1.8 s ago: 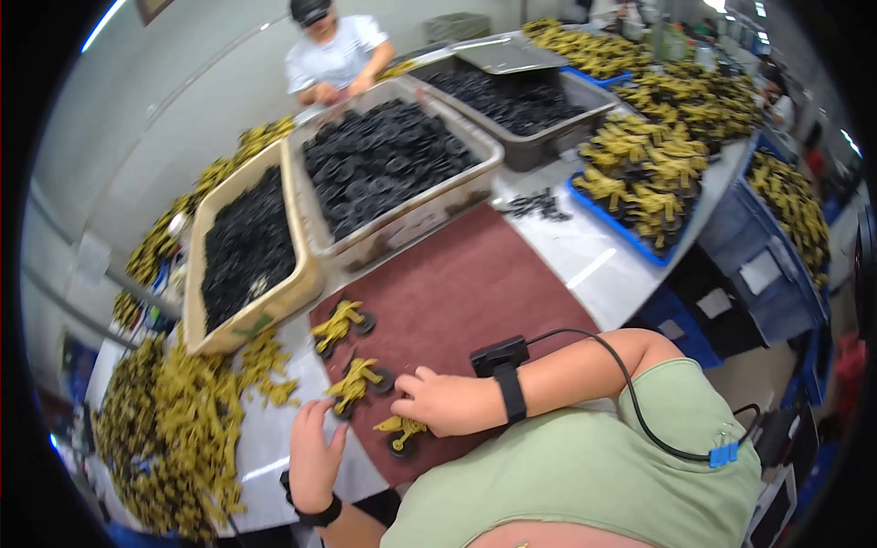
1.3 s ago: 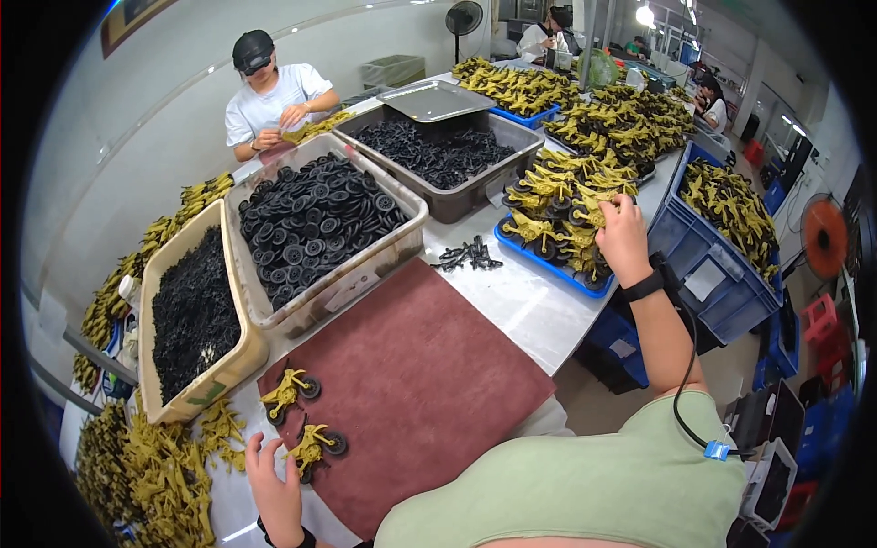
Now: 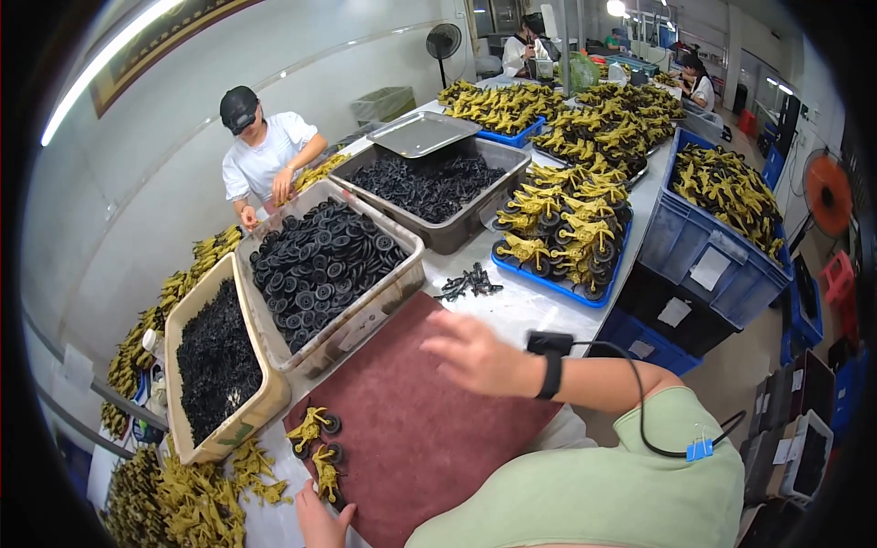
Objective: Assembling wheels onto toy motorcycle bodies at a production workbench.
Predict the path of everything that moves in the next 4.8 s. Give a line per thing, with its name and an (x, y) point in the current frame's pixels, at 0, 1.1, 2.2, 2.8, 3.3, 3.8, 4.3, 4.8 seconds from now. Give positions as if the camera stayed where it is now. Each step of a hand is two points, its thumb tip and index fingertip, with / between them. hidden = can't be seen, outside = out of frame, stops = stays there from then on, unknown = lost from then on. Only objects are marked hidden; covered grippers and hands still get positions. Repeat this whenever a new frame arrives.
yellow toy motorcycle with black wheels: (327, 474) (560, 169) hidden hidden hidden hidden hidden hidden
yellow toy motorcycle with black wheels: (311, 429) (311, 429) (311, 429) (311, 429) (311, 429) (396, 387) (418, 384) (433, 401)
left hand: (353, 508)/(319, 480) (377, 448)/(363, 423) (355, 453)/(356, 438) (320, 449)/(293, 421) (333, 443)/(305, 408) (386, 409)/(372, 376) (405, 405)/(386, 375) (426, 422)/(414, 400)
right hand: (444, 369)/(428, 348) (558, 178)/(568, 166) (580, 152)/(582, 149) (409, 421)/(389, 405) (363, 398)/(346, 371) (395, 388)/(387, 350) (426, 393)/(409, 369) (443, 399)/(425, 384)

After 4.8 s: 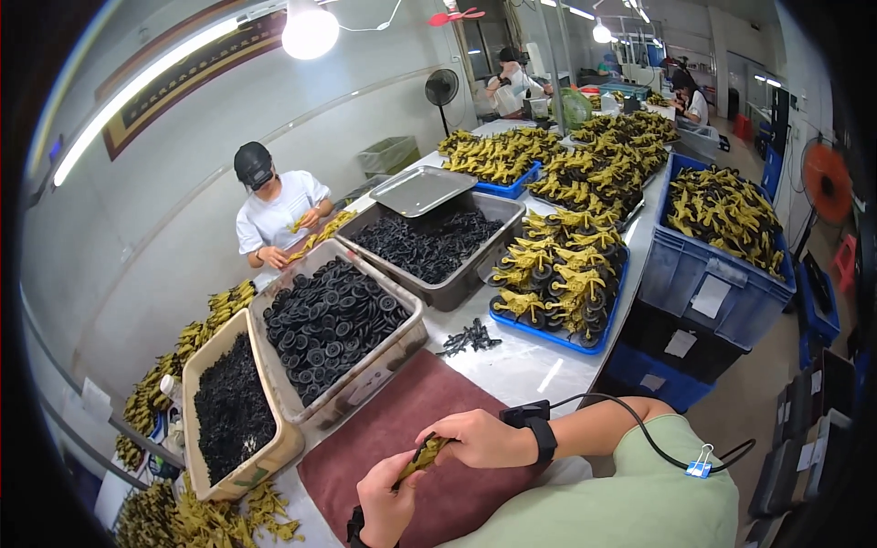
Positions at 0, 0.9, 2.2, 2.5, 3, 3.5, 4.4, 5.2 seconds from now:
yellow toy motorcycle with black wheels: (425, 455) (552, 206) hidden hidden hidden hidden hidden hidden
left hand: (424, 472)/(412, 454) (390, 488)/(383, 467) (382, 488)/(380, 474) (388, 487)/(386, 472) (416, 498)/(419, 482) (453, 501)/(449, 493) (459, 508)/(458, 492) (403, 468)/(409, 462)
right hand: (438, 452)/(421, 439) (556, 214)/(570, 190) (589, 193)/(584, 186) (645, 258)/(644, 246) (610, 341)/(611, 334) (541, 397)/(537, 390) (543, 397)/(542, 391) (590, 357)/(581, 347)

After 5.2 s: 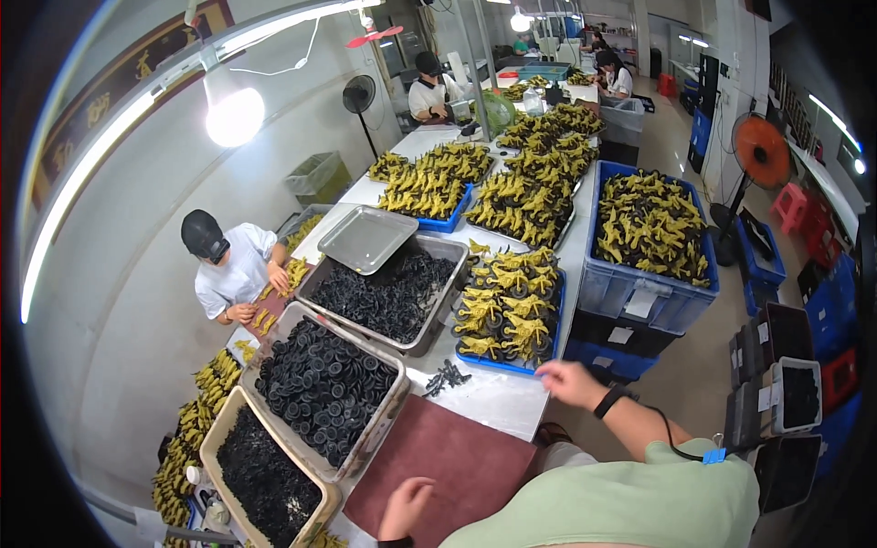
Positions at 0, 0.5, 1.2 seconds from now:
left hand: (428, 489)/(430, 484) outside (464, 415)/(458, 412)
right hand: (544, 381)/(537, 374) (829, 258)/(830, 252) (559, 308)/(563, 305)

